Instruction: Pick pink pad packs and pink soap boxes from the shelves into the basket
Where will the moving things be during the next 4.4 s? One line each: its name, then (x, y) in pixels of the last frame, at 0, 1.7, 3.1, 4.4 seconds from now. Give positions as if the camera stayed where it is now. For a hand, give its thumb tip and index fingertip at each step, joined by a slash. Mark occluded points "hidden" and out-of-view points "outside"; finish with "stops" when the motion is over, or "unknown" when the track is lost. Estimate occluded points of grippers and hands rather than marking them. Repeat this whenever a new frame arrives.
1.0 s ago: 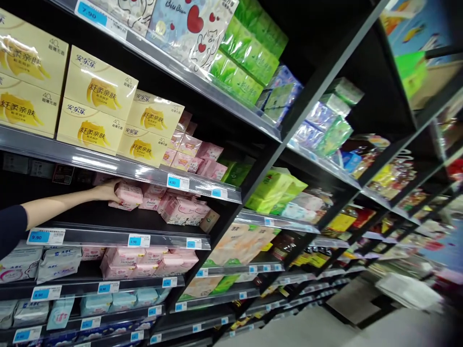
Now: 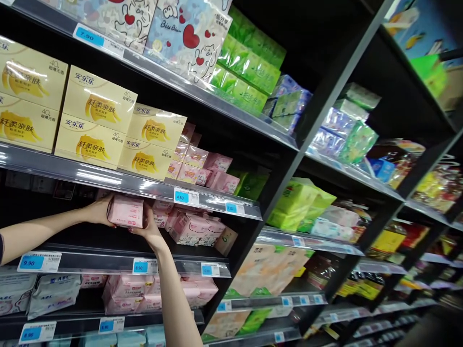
left hand: (116, 228)/(123, 195) (124, 209)/(127, 202) (120, 213)/(124, 208) (120, 225)/(127, 198)

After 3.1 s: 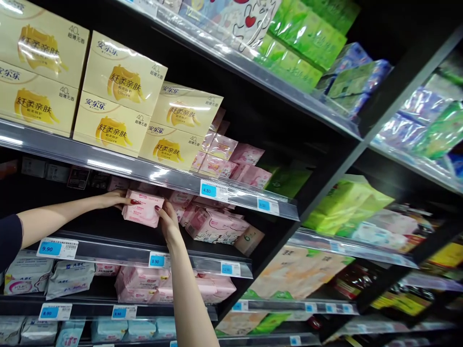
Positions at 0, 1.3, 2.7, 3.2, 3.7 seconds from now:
left hand: (136, 204)/(139, 200) (136, 217)/(143, 190) (136, 228)/(148, 192) (136, 215)/(142, 190) (133, 222)/(142, 189)
right hand: (155, 206)/(156, 193) (149, 212)/(152, 195) (152, 214)/(154, 201) (150, 215)/(154, 203) (158, 216)/(158, 202)

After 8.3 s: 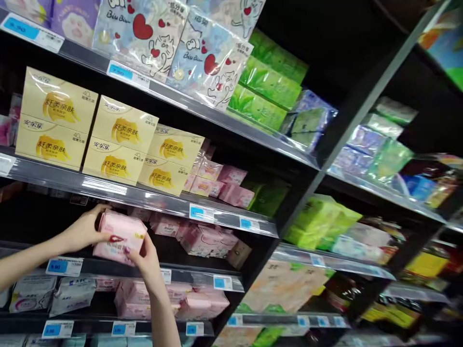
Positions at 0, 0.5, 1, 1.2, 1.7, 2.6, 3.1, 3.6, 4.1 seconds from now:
pink sanitary pad pack: (120, 238) (105, 266) (116, 280) (108, 302) (108, 294) (117, 250) (119, 232) (121, 235) (124, 252)
left hand: (113, 237)/(113, 212) (86, 257)/(94, 241) (83, 280)/(97, 253) (78, 293)/(98, 258) (88, 316)/(94, 253) (106, 265)/(112, 221) (109, 246)/(108, 213) (121, 265)/(101, 227) (111, 271)/(123, 217)
right hand: (124, 247)/(130, 226) (113, 271)/(115, 251) (113, 306)/(136, 271) (111, 319)/(138, 298) (124, 341)/(136, 269) (123, 272)/(138, 230) (125, 254)/(143, 221) (130, 244)/(134, 225) (136, 252)/(127, 226)

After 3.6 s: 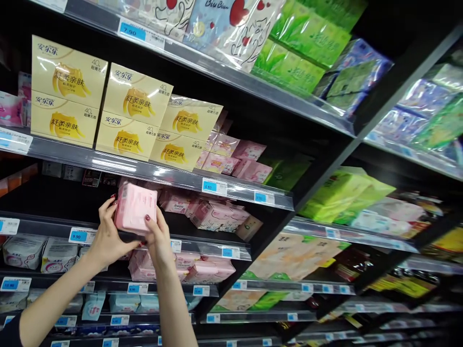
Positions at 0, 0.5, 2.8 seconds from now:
pink sanitary pad pack: (136, 208) (140, 223) (155, 220)
left hand: (137, 235)/(118, 201) (129, 239)/(137, 191) (147, 229)/(153, 197)

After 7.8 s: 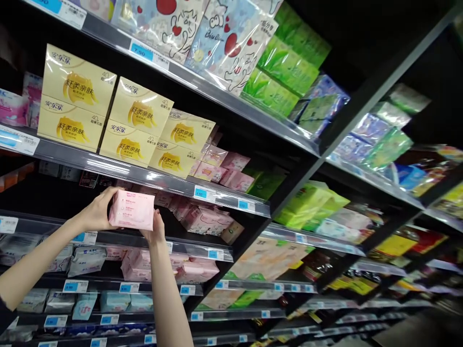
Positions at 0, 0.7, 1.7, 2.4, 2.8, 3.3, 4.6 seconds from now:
pink sanitary pad pack: (132, 210) (128, 210) (137, 212) (144, 214) (146, 216) (149, 219) (146, 220)
left hand: (122, 224)/(124, 190) (119, 217)/(122, 192) (130, 215)/(132, 191) (135, 230)/(142, 192) (136, 231)/(141, 193) (143, 233)/(145, 196) (133, 236)/(137, 194)
right hand: (152, 208)/(136, 200) (138, 215)/(138, 196) (159, 209)/(142, 196) (154, 221)/(153, 200) (156, 222)/(153, 203) unknown

